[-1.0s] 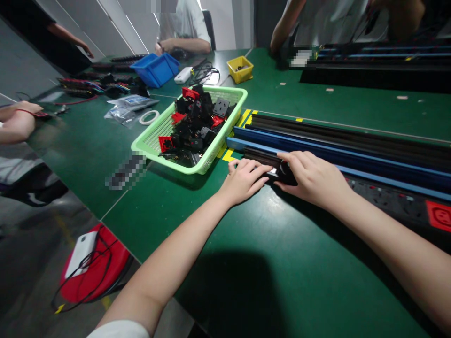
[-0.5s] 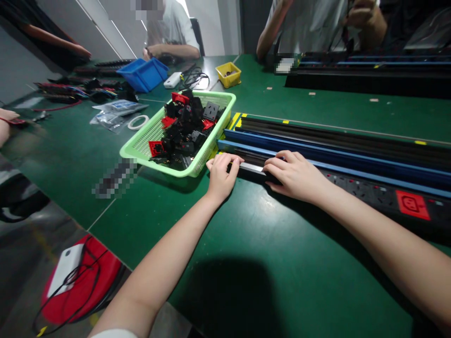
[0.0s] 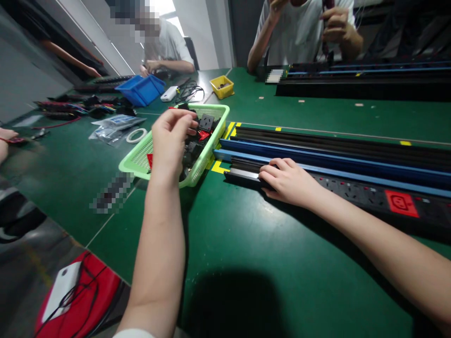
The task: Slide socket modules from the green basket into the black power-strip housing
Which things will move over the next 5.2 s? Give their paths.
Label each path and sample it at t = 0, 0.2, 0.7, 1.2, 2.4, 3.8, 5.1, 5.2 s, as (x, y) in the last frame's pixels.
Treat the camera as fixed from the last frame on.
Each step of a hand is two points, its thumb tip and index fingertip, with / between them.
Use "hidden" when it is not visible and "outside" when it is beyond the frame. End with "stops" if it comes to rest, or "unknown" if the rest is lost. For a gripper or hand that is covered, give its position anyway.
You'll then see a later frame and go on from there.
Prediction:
left hand: (193, 118)/(196, 118) (174, 123)/(174, 119) (192, 139)/(187, 142) (198, 146)/(191, 148) (191, 131)/(187, 133) (206, 161)/(214, 159) (206, 155)/(213, 158) (206, 156)/(213, 159)

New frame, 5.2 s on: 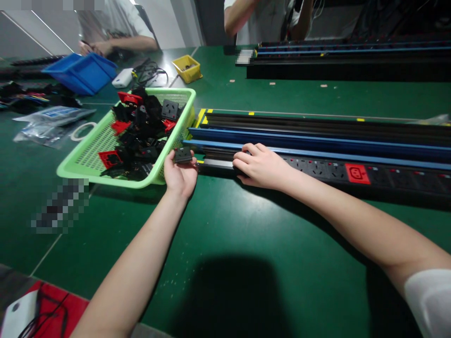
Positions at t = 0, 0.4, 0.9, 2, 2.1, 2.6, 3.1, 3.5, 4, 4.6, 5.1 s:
black socket module: (183, 156) (185, 154) (194, 153) (191, 153) (190, 154) (190, 155) (190, 155) (191, 156) (191, 156) (204, 157) (230, 161)
left hand: (172, 148)/(181, 151) (174, 148)/(183, 148) (192, 148)/(191, 147) (190, 158)/(185, 146) (189, 156)/(185, 146) (190, 155)/(186, 147) (192, 155)/(185, 147) (192, 155)/(187, 147) (194, 153)/(186, 147) (206, 155)/(198, 151) (218, 160)/(219, 164)
right hand: (239, 174)/(238, 167) (239, 174)/(238, 167) (238, 174)/(239, 167) (239, 174)/(238, 167) (239, 174)/(238, 167) (238, 173)/(239, 167) (239, 174)/(239, 167) (239, 174)/(239, 167) (239, 174)/(238, 167) (239, 173)/(235, 165) (239, 174)/(229, 147)

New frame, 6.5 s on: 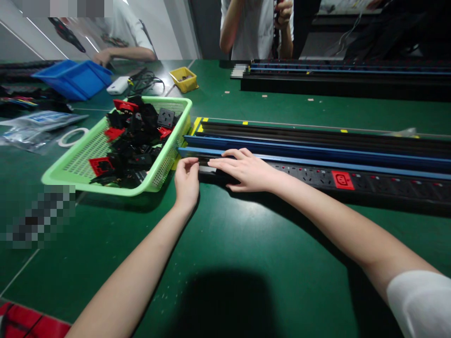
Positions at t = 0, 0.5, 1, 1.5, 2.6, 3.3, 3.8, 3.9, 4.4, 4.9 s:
black socket module: hidden hidden hidden hidden hidden hidden (135, 172) (135, 172) (137, 173) (138, 158)
left hand: (198, 164)/(197, 161) (201, 166)/(201, 165) (199, 165)/(201, 164) (135, 120)/(136, 114) (135, 166)/(127, 162) (138, 178)/(136, 168) (136, 184)/(132, 166) (135, 185)/(134, 168) (136, 176)/(137, 166) (146, 164)/(142, 148)
right hand: (229, 184)/(210, 165) (228, 181)/(214, 171) stops

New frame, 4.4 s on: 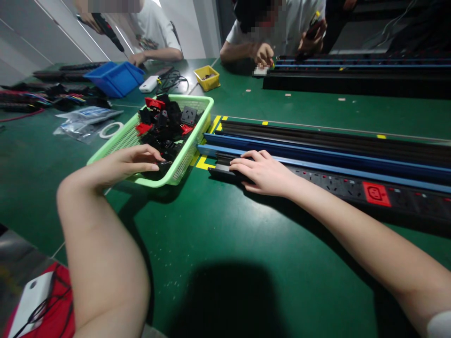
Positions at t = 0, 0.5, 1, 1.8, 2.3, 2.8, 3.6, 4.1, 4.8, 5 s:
black socket module: (161, 166) (163, 153) (179, 131) (210, 155) (206, 158) (206, 160) (209, 160) (210, 161) (231, 166) (231, 166)
left hand: (160, 170)/(162, 160) (169, 159)/(167, 143) (182, 117)/(181, 111) (204, 150)/(208, 145) (204, 153)/(202, 145) (203, 154)/(201, 149) (209, 154)/(204, 154) (212, 154)/(207, 155) (227, 160)/(219, 166) (227, 159)/(220, 161)
right hand: (244, 183)/(232, 171) (244, 182)/(232, 171) (244, 182)/(232, 171) (244, 180)/(232, 171) (244, 181)/(232, 171) (244, 181)/(231, 170) (244, 182)/(231, 170) (245, 180)/(233, 160) stops

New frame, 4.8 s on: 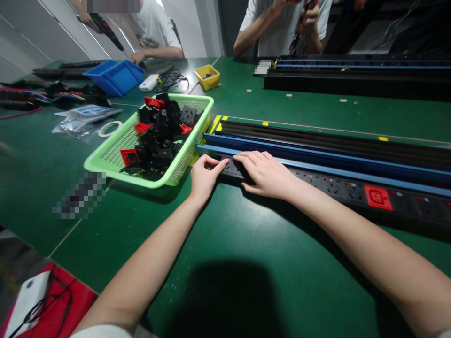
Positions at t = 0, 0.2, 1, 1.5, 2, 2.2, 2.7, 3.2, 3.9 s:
left hand: (227, 160)/(218, 166) (226, 160)/(219, 162) (227, 163)/(224, 166) (226, 163)/(221, 160) (224, 162)/(217, 161) (222, 161)/(217, 160) (219, 161)/(219, 158) (184, 124)/(178, 124) (188, 136)/(178, 126)

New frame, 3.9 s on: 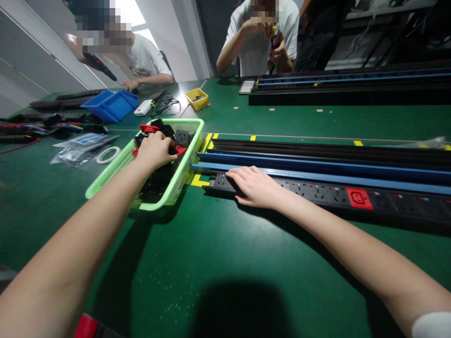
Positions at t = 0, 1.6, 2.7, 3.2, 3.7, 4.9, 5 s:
red socket module: (179, 150) (207, 185) (197, 180) (197, 175) (200, 176) stops
left hand: (182, 156)/(172, 148) (191, 185)/(193, 183) (199, 179)/(190, 177) (199, 175)/(192, 173) (199, 173)/(197, 169) stops

